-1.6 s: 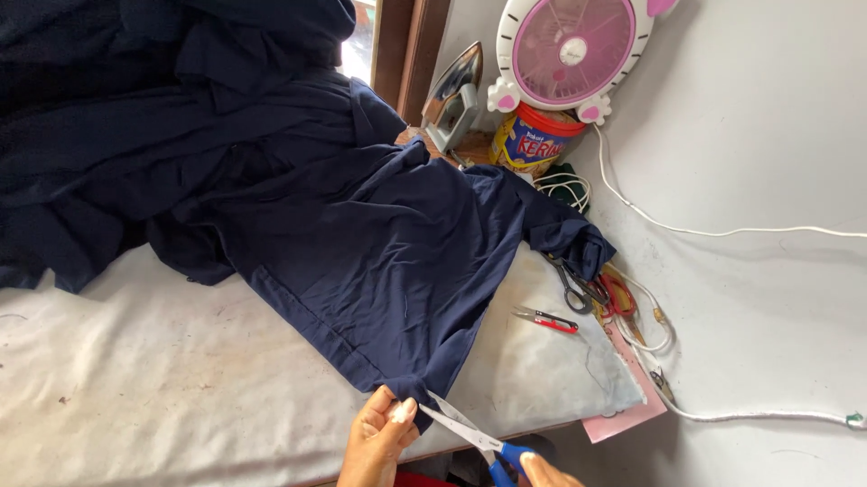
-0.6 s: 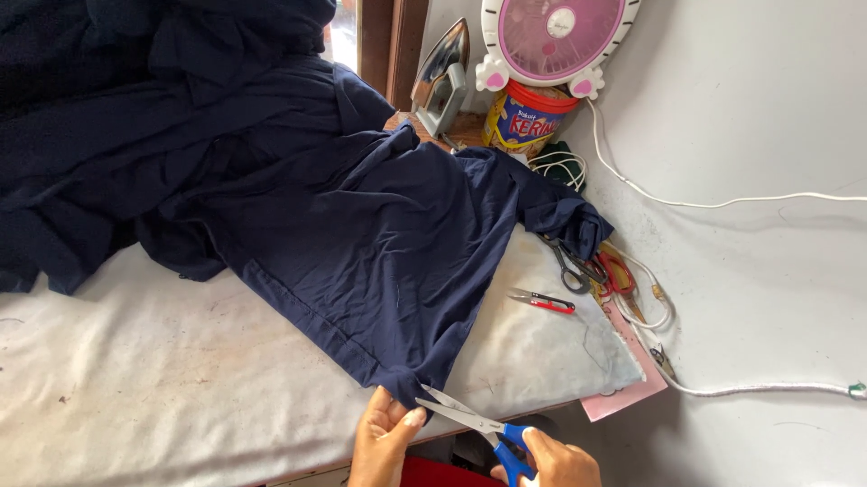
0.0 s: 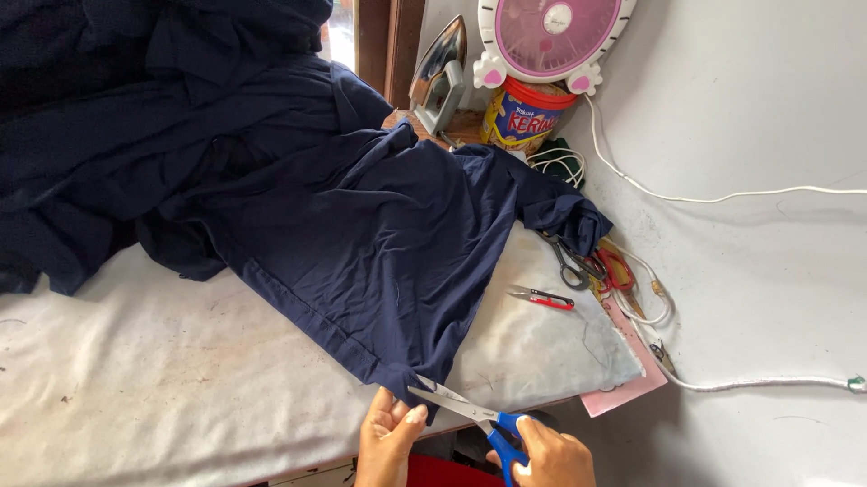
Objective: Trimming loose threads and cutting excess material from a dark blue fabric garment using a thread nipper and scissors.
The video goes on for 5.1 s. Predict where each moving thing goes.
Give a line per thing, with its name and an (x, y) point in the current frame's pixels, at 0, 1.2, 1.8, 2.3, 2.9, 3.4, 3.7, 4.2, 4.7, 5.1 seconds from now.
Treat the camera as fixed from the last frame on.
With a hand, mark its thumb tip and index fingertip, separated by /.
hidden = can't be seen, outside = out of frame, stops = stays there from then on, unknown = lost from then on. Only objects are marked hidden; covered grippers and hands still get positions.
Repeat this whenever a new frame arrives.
blue-handled scissors: (480, 415) (466, 411) (463, 408) (448, 397) (445, 391) (433, 388) (432, 386) (432, 383) stops
left hand: (424, 409)/(415, 369) (412, 403)/(402, 369) (404, 392)/(392, 357) (396, 388)/(385, 353) (379, 376)/(370, 343) (373, 374)/(358, 338) (384, 378)/(370, 345) (368, 369)/(358, 332) (373, 374)/(351, 336) (375, 377)/(356, 339)
right hand: (492, 452)/(517, 439) (478, 449)/(504, 437) (482, 440)/(505, 439) (464, 429)/(489, 425) (482, 426)/(487, 415) (448, 432)/(473, 409) (452, 427)/(474, 412) (443, 428)/(474, 411) (451, 417)/(474, 404) (448, 412)/(476, 409)

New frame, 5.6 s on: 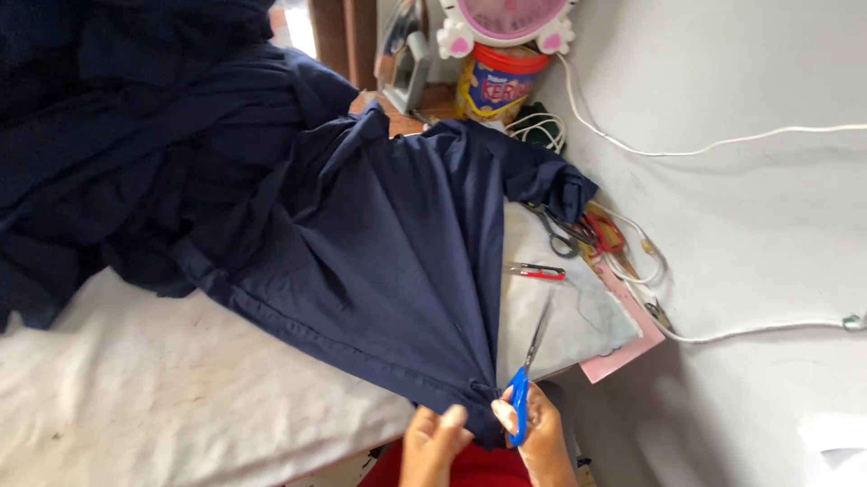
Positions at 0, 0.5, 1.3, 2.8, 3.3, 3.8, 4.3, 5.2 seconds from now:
blue-handled scissors: (526, 368) (501, 422) (491, 411) (468, 396) (461, 392) (455, 389) (493, 360) (521, 387)
dark blue shirt: (393, 257) (398, 252) (399, 253) (396, 257) (397, 257) (395, 259) (400, 264) (410, 267)
left hand: (458, 411)/(460, 391) (437, 403)/(437, 379) (444, 409)/(434, 372) (419, 398)/(408, 363) (409, 395)/(397, 361) (402, 391)/(389, 359) (459, 430)/(449, 389) (495, 449)/(501, 435)
right hand: (495, 404)/(505, 409) (512, 470)/(532, 436) (525, 450)/(537, 434) (502, 432)/(513, 413) (476, 434)/(508, 411) (470, 432)/(499, 410) (474, 410)/(479, 393) (498, 434)/(508, 424)

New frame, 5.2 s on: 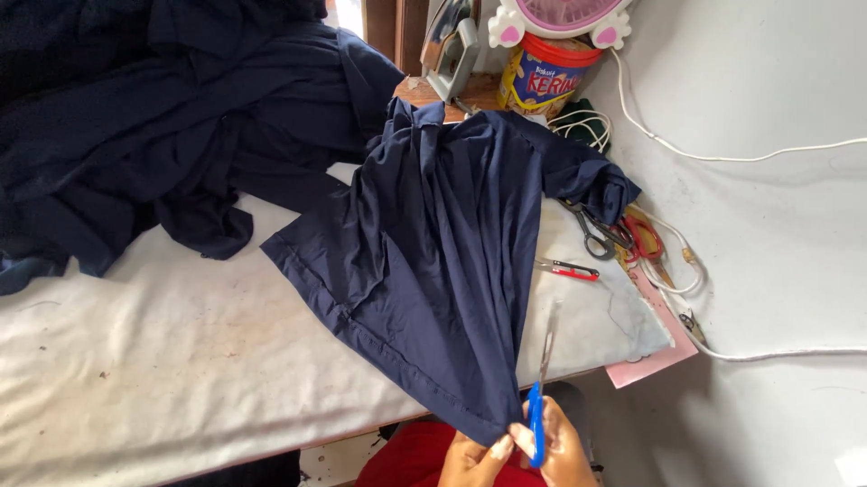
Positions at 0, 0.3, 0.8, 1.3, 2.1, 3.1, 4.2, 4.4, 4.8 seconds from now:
blue-handled scissors: (540, 383) (547, 392) (530, 427) (530, 431) (520, 424) (509, 410) (491, 392) (477, 383) (475, 381)
left hand: (510, 440)/(516, 427) (449, 393)/(457, 377) (448, 397)/(457, 387) (457, 405)/(454, 378) (458, 411)/(452, 376) (433, 389)/(411, 402) (417, 375)/(411, 369) (419, 378)/(418, 351) (405, 366)/(400, 334)
right hand: (513, 427)/(524, 418) (519, 434)/(530, 427) (534, 473)/(563, 454) (580, 474)/(579, 463) (529, 462)/(557, 441) (526, 446)/(554, 437) (518, 430)/(535, 417) (487, 424)/(518, 407) (487, 424)/(501, 397)

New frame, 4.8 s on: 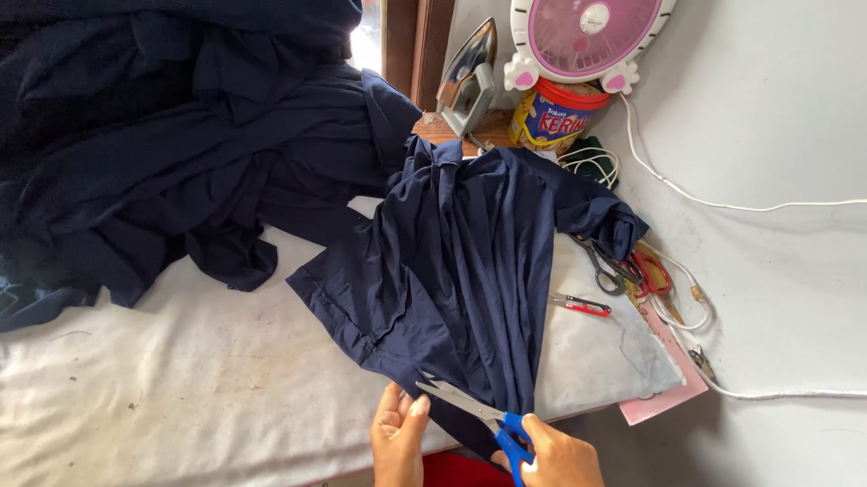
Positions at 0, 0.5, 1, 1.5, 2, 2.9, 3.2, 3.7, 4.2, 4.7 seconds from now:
blue-handled scissors: (489, 414) (485, 417) (491, 424) (526, 450) (517, 451) (512, 445) (506, 441) (505, 434) (499, 428) (495, 425)
dark blue shirt: (459, 285) (462, 281) (465, 283) (469, 279) stops
left hand: (424, 400)/(418, 367) (413, 389)/(408, 364) (434, 404)/(424, 373) (490, 433)/(470, 395) (477, 420)/(469, 388) (461, 417)/(454, 387) (462, 417)/(451, 388) (455, 409)/(450, 383) (459, 414)/(441, 378) (440, 397)/(430, 366)
right hand: (501, 458)/(514, 430) (501, 452)/(516, 443) (499, 466)/(516, 449) outside/(561, 479) outside/(556, 482) (558, 486)/(558, 473) (539, 480)/(547, 471) (543, 478)/(548, 465) (530, 466)/(540, 455) (508, 462)/(534, 451)

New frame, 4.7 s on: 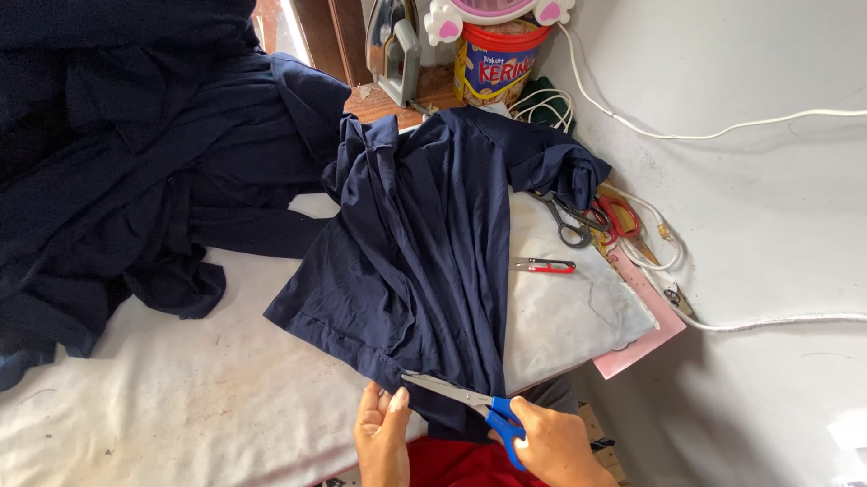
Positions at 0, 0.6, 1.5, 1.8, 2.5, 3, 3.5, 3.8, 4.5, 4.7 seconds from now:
blue-handled scissors: (477, 400) (479, 394) (468, 387) (473, 394) (484, 339) (496, 372) (705, 352) (531, 409) (493, 404) (496, 408)
dark blue shirt: (421, 264) (423, 264) (427, 263) (427, 265) (427, 265) (434, 265) (461, 280) (399, 274) stops
left hand: (403, 393)/(394, 361) (397, 382)/(388, 372) (415, 388)/(419, 376) (423, 392)/(427, 375) (446, 414)/(445, 383) (464, 427)/(469, 392) (364, 321)/(345, 303) (278, 288)/(255, 277) (432, 430)/(435, 407) (408, 391)/(388, 372)
right hand: (494, 434)/(518, 419) (505, 418)/(521, 416) (478, 425)/(512, 407) (477, 440)/(505, 414) (464, 379)/(466, 348) (483, 399)/(489, 376) (622, 370)/(635, 360) (503, 418)/(517, 408) (493, 451)/(510, 452) (494, 452)/(510, 457)

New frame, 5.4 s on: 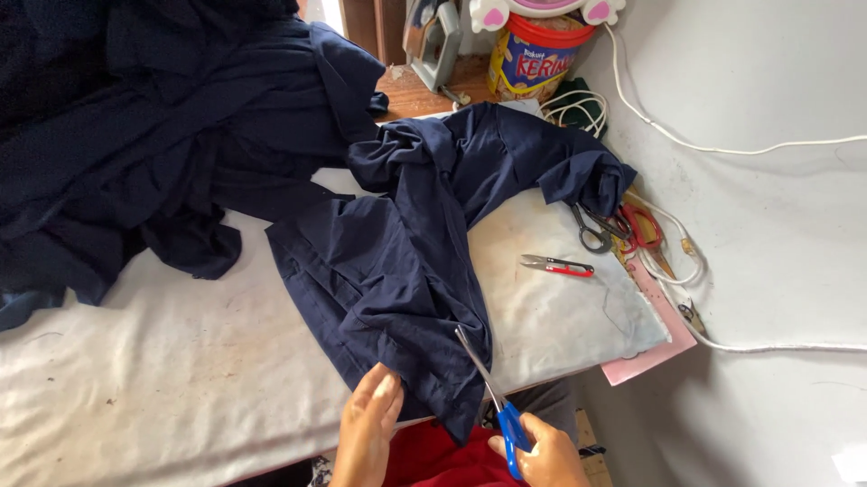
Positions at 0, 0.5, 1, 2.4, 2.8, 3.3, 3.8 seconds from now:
blue-handled scissors: (499, 402) (492, 416) (501, 429) (500, 417) (499, 414) (496, 410) (491, 406)
left hand: (391, 380)/(395, 356) (405, 385)/(405, 399) (428, 388)/(438, 372) (441, 401)/(437, 370) (430, 390)/(425, 358) stops
right hand: (488, 436)/(512, 448) (485, 460)/(511, 460) (503, 472)/(523, 451) (499, 454)/(528, 439) (537, 452)/(538, 441) (510, 440)/(527, 431) (504, 437)/(528, 431)

